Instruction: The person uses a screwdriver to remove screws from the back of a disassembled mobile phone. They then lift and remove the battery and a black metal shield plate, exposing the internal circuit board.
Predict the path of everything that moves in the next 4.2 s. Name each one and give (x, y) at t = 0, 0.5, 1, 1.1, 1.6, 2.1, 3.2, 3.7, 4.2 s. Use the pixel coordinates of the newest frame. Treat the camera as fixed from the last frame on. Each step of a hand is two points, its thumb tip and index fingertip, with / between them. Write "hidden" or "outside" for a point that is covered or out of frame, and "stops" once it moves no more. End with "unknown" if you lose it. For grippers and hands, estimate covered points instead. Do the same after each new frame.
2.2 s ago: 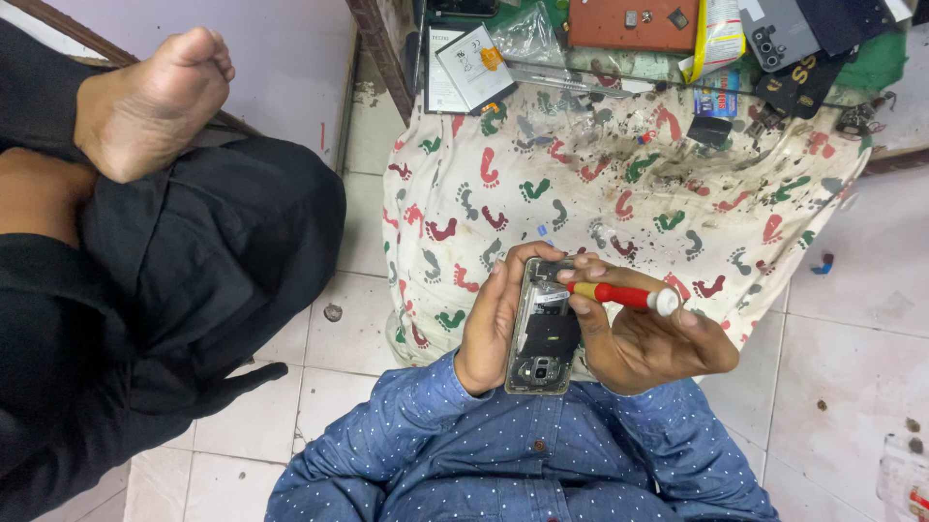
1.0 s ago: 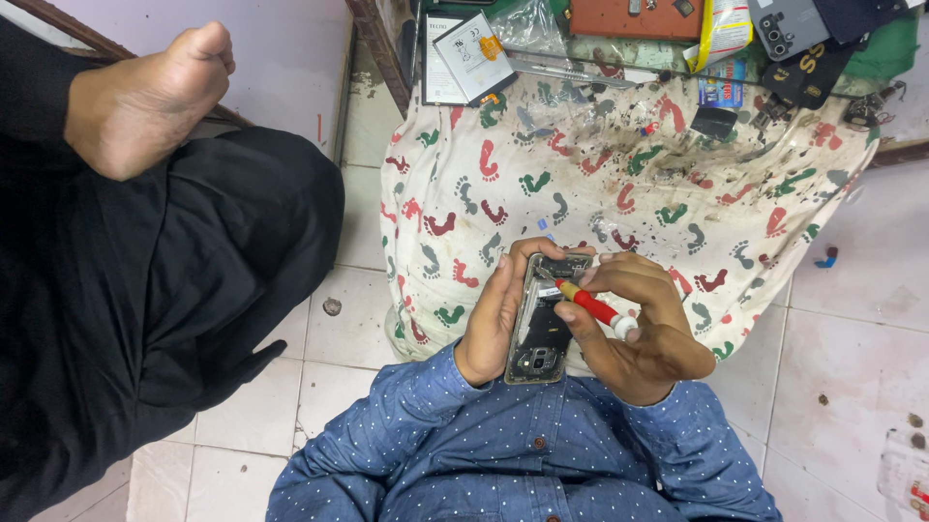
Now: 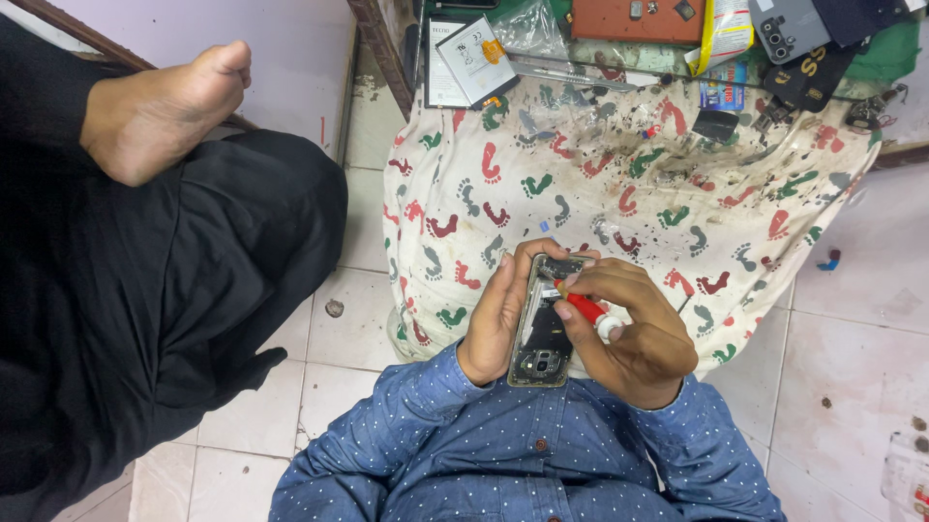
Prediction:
red and yellow screwdriver: (584, 306) (600, 288) (590, 297) (589, 291) (599, 301) (597, 286) (623, 249) (631, 254) (633, 279)
left hand: (504, 256)/(562, 254) (504, 250)/(564, 246) (504, 256)/(564, 254) (505, 254)/(562, 251) (509, 257)/(566, 257) (508, 253)/(565, 262) (503, 259)/(586, 250) (504, 264)/(584, 255) (498, 259)/(572, 255)
right hand: (560, 309)/(620, 330) (574, 302)/(648, 306) (569, 306)/(625, 300) (577, 310)/(641, 304) (585, 307)/(647, 305) (564, 287)/(646, 289) (610, 249)/(672, 232) (620, 255)/(689, 244) (605, 277)/(696, 286)

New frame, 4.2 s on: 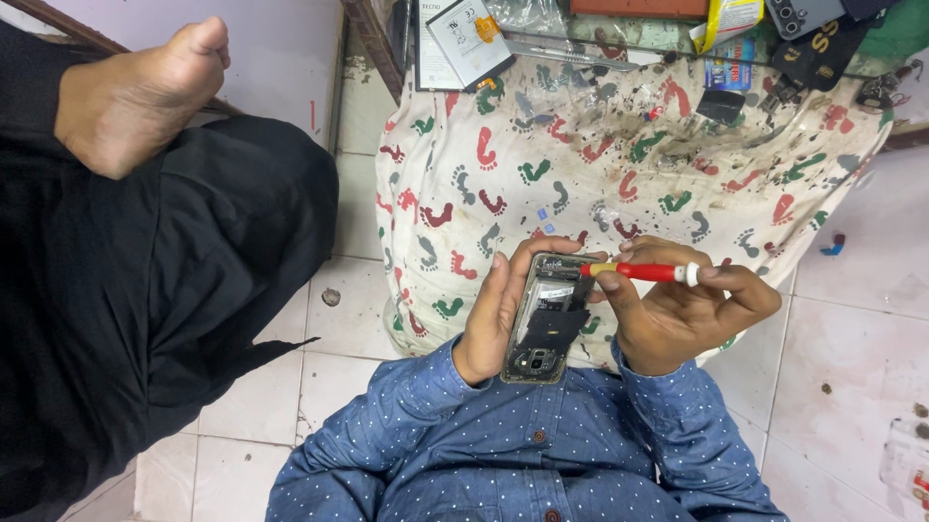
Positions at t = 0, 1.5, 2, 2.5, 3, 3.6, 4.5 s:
opened smartphone: (549, 318) (546, 318) (549, 320) (547, 321) (542, 313) (545, 294) (526, 317)
red and yellow screwdriver: (636, 271) (597, 277) (610, 228) (610, 226) (680, 233) (583, 251) (610, 219)
left hand: (495, 251)/(573, 245) (501, 242)/(572, 250) (493, 242)/(580, 245) (506, 262)/(573, 251) (497, 242)/(570, 237) (515, 260)/(562, 236) (489, 234)/(557, 256)
right hand: (607, 269)/(703, 279) (591, 291)/(651, 272) (612, 238)/(663, 198) (612, 234)/(662, 193) (649, 242)/(701, 212) (556, 290)/(568, 268) (602, 247)/(607, 238)

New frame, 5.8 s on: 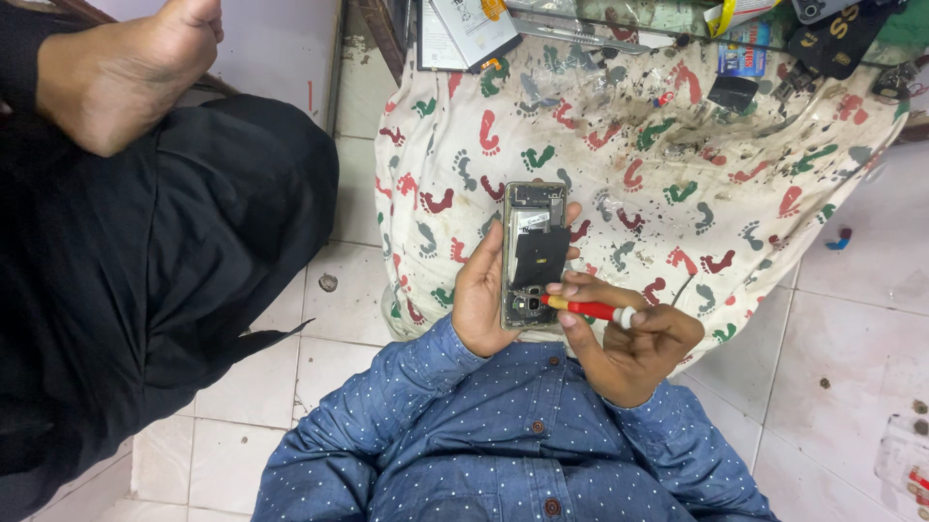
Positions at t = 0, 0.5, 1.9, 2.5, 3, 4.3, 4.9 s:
opened smartphone: (534, 255) (534, 261) (540, 259) (536, 257) (538, 257) (530, 243) (514, 234)
red and yellow screwdriver: (584, 307) (574, 318) (563, 307) (561, 300) (560, 305) (641, 257) (671, 212)
left hand: (492, 221)/(554, 203) (495, 218)/(558, 212) (497, 229)/(559, 218) (495, 222)/(562, 208) (498, 216)/(566, 204) (491, 209)/(553, 198) (467, 203)/(530, 176)
right hand: (568, 318)/(635, 319) (551, 326)/(613, 335) (557, 318)/(609, 322) (552, 306)/(569, 308) (552, 315)/(601, 319) (631, 262)/(699, 253) (597, 233)/(664, 178)

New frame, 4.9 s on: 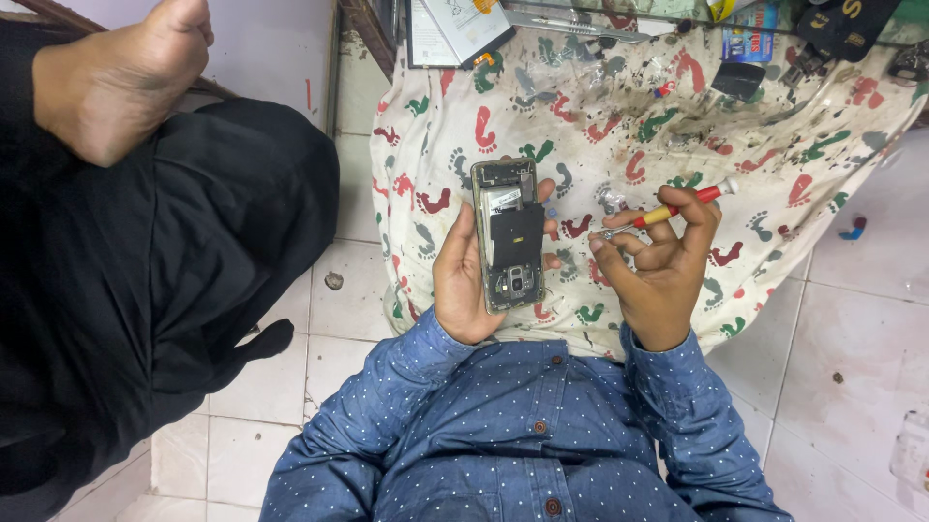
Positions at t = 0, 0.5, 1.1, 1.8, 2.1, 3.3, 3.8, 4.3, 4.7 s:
opened smartphone: (509, 235) (512, 236) (526, 245) (524, 246) (528, 249) stops
red and yellow screwdriver: (669, 212) (693, 227) (584, 276) (557, 315) (573, 299) (583, 285) (583, 276) (578, 281) (575, 308)
left hand: (462, 205)/(525, 176) (463, 206)/(530, 180) (479, 209)/(546, 188) (479, 215)/(541, 192) (485, 211)/(554, 200) (491, 215)/(554, 195) (487, 220)/(546, 198) (487, 217)/(550, 197) (491, 211)/(553, 196)
right hand: (593, 234)/(662, 177) (659, 246)/(699, 214) (563, 288)/(637, 276) (544, 327)/(598, 328) (551, 314)/(619, 322) (570, 310)/(629, 306) (569, 297)/(635, 279) (566, 308)/(628, 297) (569, 319)/(624, 327)

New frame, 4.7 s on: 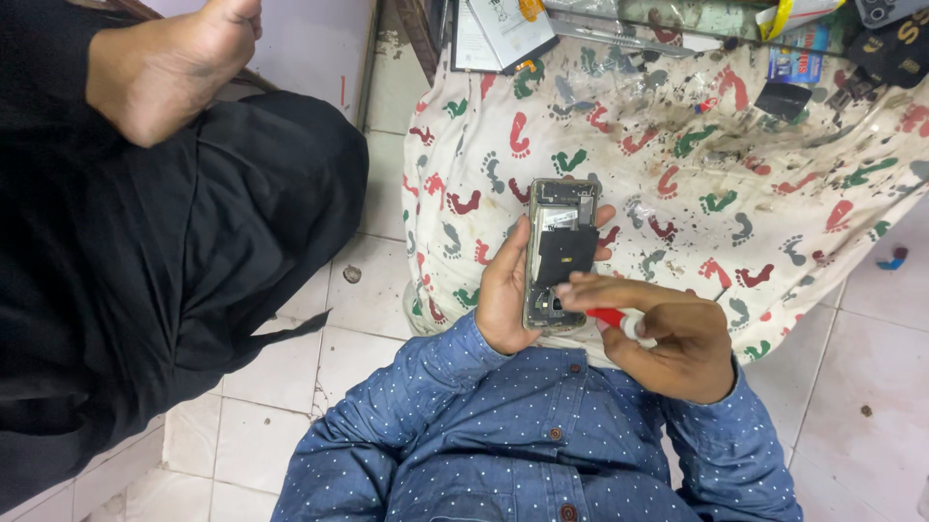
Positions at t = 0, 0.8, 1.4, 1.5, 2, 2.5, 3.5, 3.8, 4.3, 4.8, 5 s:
opened smartphone: (560, 254) (560, 252) (551, 249) (555, 252) (558, 254) (557, 255) (559, 257) (560, 257) (560, 257) (530, 238) (534, 239)
red and yellow screwdriver: (602, 313) (597, 304) (594, 277) (589, 273) (576, 265) (572, 264) (574, 267) (581, 276) (575, 266) (656, 245) (688, 246)
left hand: (520, 212)/(584, 199) (515, 215)/(582, 199) (512, 225)/(558, 189) (521, 229)/(554, 185) (533, 237)/(559, 187) (526, 230)/(561, 188) (532, 234)/(563, 189) (532, 234)/(565, 186) (532, 236)/(564, 194) (493, 211)/(545, 180) (493, 212)/(550, 182)
right hand: (596, 323)/(652, 334) (590, 313)/(643, 299) (567, 314)/(574, 290) (563, 306)/(568, 284) (553, 305)/(572, 282) (554, 299)/(570, 282) (552, 307)/(569, 285) (556, 303)/(570, 289) (557, 304)/(576, 287) (646, 272)/(648, 269) (676, 268)/(662, 260)

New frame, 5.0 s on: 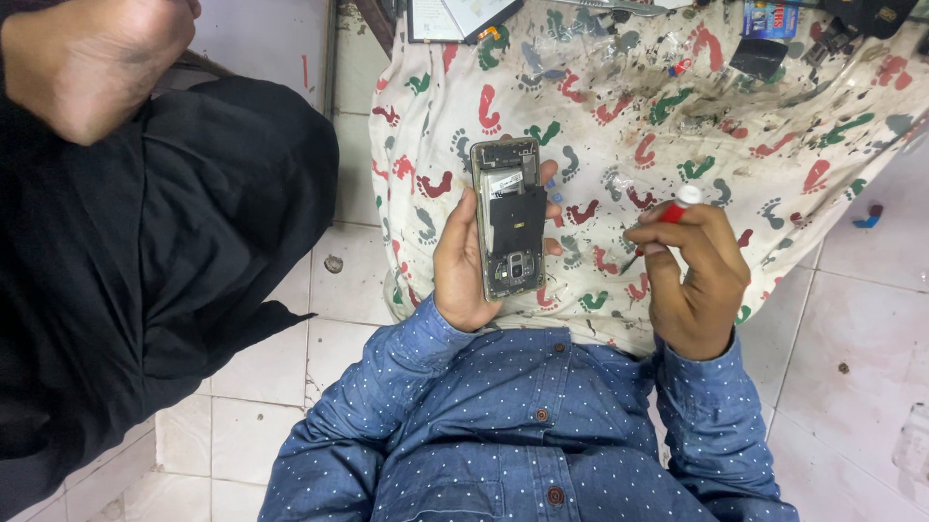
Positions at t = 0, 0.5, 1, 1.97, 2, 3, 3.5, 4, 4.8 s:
opened smartphone: (509, 219) (535, 228) stops
red and yellow screwdriver: (666, 219) (634, 293) (614, 308) (605, 292) (609, 285) (610, 297) (616, 305) (612, 304) (611, 289)
left hand: (466, 193)/(524, 158) (492, 202)/(557, 180) (492, 207)/(555, 176) (494, 209)/(559, 190) (496, 210)/(563, 194) (496, 203)/(563, 187) (497, 209)/(566, 186) (497, 205)/(567, 185) (494, 201)/(561, 185)
right hand: (655, 242)/(640, 235) (611, 291)/(701, 312) (589, 294)/(677, 320) (593, 311)/(673, 306) (592, 308)/(681, 297) (605, 307)/(603, 273) (610, 309)/(675, 298) (599, 304)/(675, 301) (615, 293)/(679, 283)

